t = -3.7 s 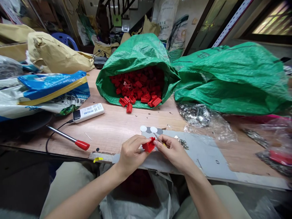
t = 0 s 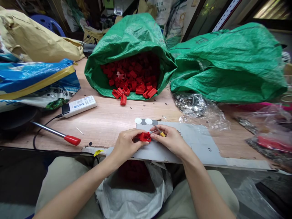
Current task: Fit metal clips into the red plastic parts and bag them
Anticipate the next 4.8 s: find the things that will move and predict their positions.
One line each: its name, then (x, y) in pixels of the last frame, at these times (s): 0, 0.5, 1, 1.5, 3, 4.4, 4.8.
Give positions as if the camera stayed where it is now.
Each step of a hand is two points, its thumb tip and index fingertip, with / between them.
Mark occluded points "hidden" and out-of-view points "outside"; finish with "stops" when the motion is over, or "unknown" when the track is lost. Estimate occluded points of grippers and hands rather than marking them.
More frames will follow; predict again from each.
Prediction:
small yellow-handled screwdriver: (162, 133) (162, 134) (165, 132) (161, 139) stops
right hand: (151, 134)/(150, 131) (151, 134)/(151, 132) (156, 131)/(153, 132) (156, 140)/(148, 138) stops

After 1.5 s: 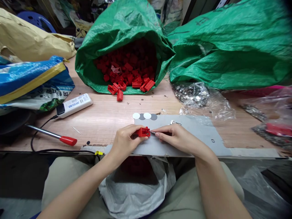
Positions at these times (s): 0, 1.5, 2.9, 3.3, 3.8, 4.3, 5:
red plastic part: (144, 132) (144, 132) (144, 133) (144, 132) (145, 133) (145, 134) (134, 126)
small yellow-handled screwdriver: (161, 133) (159, 134) (158, 134) (160, 133) (157, 134) (158, 134) (153, 137)
left hand: (146, 137)/(147, 130) (146, 136)/(147, 130) (146, 136)/(148, 130) (146, 136)/(147, 130) (145, 135)/(148, 131) (145, 135)/(148, 132) (130, 121)/(133, 128)
right hand: (155, 134)/(147, 133) (156, 134)/(147, 133) (155, 133)/(148, 133) (154, 133)/(146, 133) (155, 133)/(150, 138) (153, 134)/(150, 139) (141, 135)/(135, 120)

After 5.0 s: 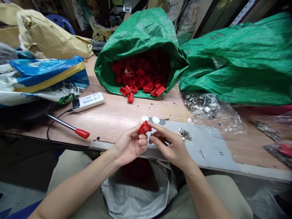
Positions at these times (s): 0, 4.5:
left hand: (141, 123)/(144, 130) (56, 152)/(55, 154)
right hand: (151, 137)/(146, 122) (200, 157)/(189, 145)

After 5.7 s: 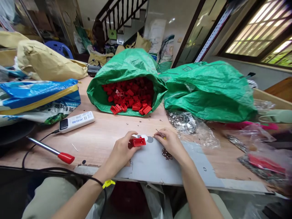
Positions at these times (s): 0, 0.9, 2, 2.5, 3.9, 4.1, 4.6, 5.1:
red plastic part: (139, 142) (137, 146) (137, 144) (137, 146) (138, 148) (138, 148) (139, 151) (139, 152)
small yellow-handled screwdriver: (163, 136) (153, 147) (151, 145) (151, 145) (170, 148) (166, 147) (154, 149) (155, 149)
left hand: (139, 146)/(139, 137) (137, 150)/(141, 145) (137, 147)/(139, 140) (134, 146)/(141, 141) (138, 152)/(141, 145) (139, 153)/(140, 145) (140, 154)/(142, 148) (138, 155)/(140, 151)
right hand: (156, 136)/(154, 137) (145, 145)/(143, 145) (143, 143)/(145, 152) (141, 143)/(144, 149) (166, 151)/(166, 154) (157, 147)/(158, 150) (145, 148)/(146, 145) (145, 148)/(144, 145)

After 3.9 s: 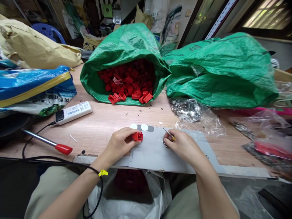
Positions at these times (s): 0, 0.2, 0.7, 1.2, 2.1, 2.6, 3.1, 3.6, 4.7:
small yellow-handled screwdriver: (172, 136) (168, 135) (154, 137) (156, 137) (158, 141) (158, 142) stops
left hand: (138, 140)/(141, 134) (139, 141)/(140, 134) (140, 143)/(142, 137) (138, 144)/(140, 140) stops
right hand: (168, 139)/(167, 142) (158, 136)/(159, 138) (145, 137)/(147, 134) (145, 137)/(145, 133) (151, 143)/(147, 143) (150, 142)/(146, 141) (150, 142)/(147, 141) (150, 142)/(147, 144) (150, 141)/(144, 142)

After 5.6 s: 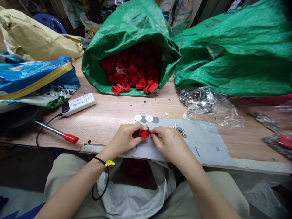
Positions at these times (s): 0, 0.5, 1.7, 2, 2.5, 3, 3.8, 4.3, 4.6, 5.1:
red plastic part: (144, 133) (144, 133) (131, 119) (134, 123) (131, 120) hidden hidden hidden hidden hidden
red plastic part: (153, 88) (153, 88) (153, 88) (153, 88) (153, 88) (153, 88) (142, 118) (142, 129) stops
small yellow-handled screwdriver: (159, 136) (160, 135) (153, 132) (152, 135) hidden hidden (145, 130) (178, 112) (174, 112) (159, 125)
left hand: (141, 137)/(147, 134) (140, 137)/(147, 133) (129, 112)/(133, 122) (133, 117)/(133, 128) (127, 115)/(127, 125) (151, 173)/(154, 154) (137, 126)/(140, 114) (141, 130)/(141, 127) (142, 129)/(142, 126) (143, 133)/(143, 128)
right hand: (154, 134)/(149, 136) (154, 134)/(147, 134) (144, 130)/(139, 116) (142, 132)/(134, 121) (143, 124)/(139, 118) unknown

